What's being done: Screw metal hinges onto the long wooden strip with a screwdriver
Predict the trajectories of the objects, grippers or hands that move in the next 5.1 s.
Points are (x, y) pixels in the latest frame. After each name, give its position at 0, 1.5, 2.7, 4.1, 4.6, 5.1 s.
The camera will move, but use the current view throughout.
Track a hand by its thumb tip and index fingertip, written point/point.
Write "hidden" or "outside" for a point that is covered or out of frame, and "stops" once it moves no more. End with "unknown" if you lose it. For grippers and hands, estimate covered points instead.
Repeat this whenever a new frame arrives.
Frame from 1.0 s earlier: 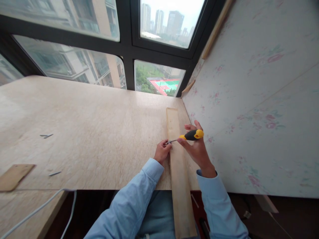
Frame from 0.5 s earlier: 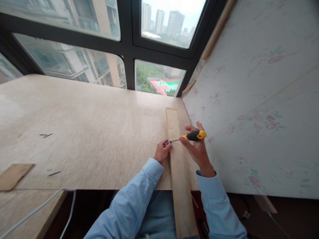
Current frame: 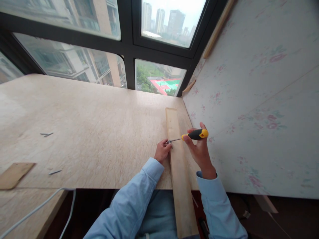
yellow and black screwdriver: (192, 135) (186, 131) stops
right hand: (183, 137)/(199, 123) (179, 134)/(187, 124) (181, 134)/(193, 122) stops

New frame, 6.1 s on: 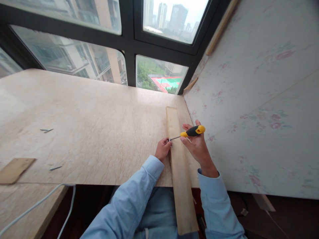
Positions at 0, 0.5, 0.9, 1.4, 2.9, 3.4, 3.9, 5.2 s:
yellow and black screwdriver: (190, 133) (191, 129) (195, 127) (190, 141) hidden hidden (184, 138) (184, 138)
dark metal screw: (56, 168) (56, 168) (56, 168) (56, 168) (34, 174) (38, 162) (148, 142) (173, 145)
right hand: (182, 136)/(195, 119) (185, 130)/(199, 122) (191, 125)/(199, 118) (186, 138)/(189, 138) (55, 170)/(60, 170) (60, 157)/(64, 157) (150, 139)/(152, 141) (174, 145)/(173, 146)

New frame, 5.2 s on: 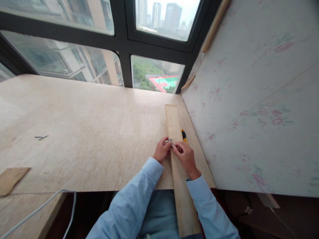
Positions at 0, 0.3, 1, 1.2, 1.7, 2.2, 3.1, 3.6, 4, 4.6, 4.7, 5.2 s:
yellow and black screwdriver: (184, 137) (184, 137) (184, 137) (184, 137) (185, 141) (194, 138) (206, 141) (194, 139) (194, 141) (192, 138) (191, 139) (191, 141)
right hand: (174, 146)/(173, 147) (174, 147)/(172, 148) (174, 147)/(172, 146) (174, 147)/(172, 146) (185, 147)/(185, 145) (196, 145)/(195, 146) (197, 145)/(196, 137) (186, 143)/(187, 138) (187, 143)/(199, 124) (184, 142)/(197, 124) (184, 142)/(194, 125) (185, 144)/(193, 125)

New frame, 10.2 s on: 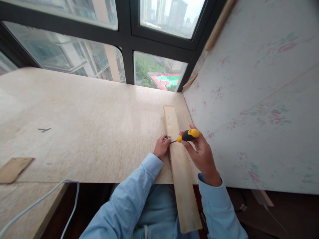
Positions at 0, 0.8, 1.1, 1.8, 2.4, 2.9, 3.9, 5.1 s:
right hand: (184, 143)/(190, 125) (179, 141)/(192, 123) (182, 140)/(188, 127) (180, 137)/(190, 128) (180, 138)/(195, 129) (183, 140)/(193, 132) (189, 143)/(194, 128) (189, 145)/(195, 128)

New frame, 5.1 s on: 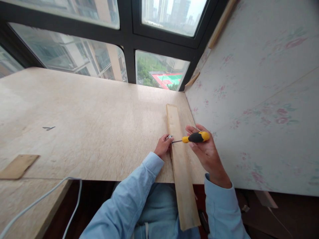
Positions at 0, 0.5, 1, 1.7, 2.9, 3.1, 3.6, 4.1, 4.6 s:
yellow and black screwdriver: (192, 138) (193, 137) (194, 137) (195, 137) (194, 134) (194, 134) (202, 132) (198, 132) (191, 137)
right hand: (190, 144)/(196, 127) (188, 141)/(202, 122) (187, 138)/(200, 127) (191, 138)/(202, 124) (187, 136)/(200, 132) (185, 134)/(201, 131) (196, 128)/(211, 125) (192, 126)/(198, 121) (187, 135)/(189, 132)

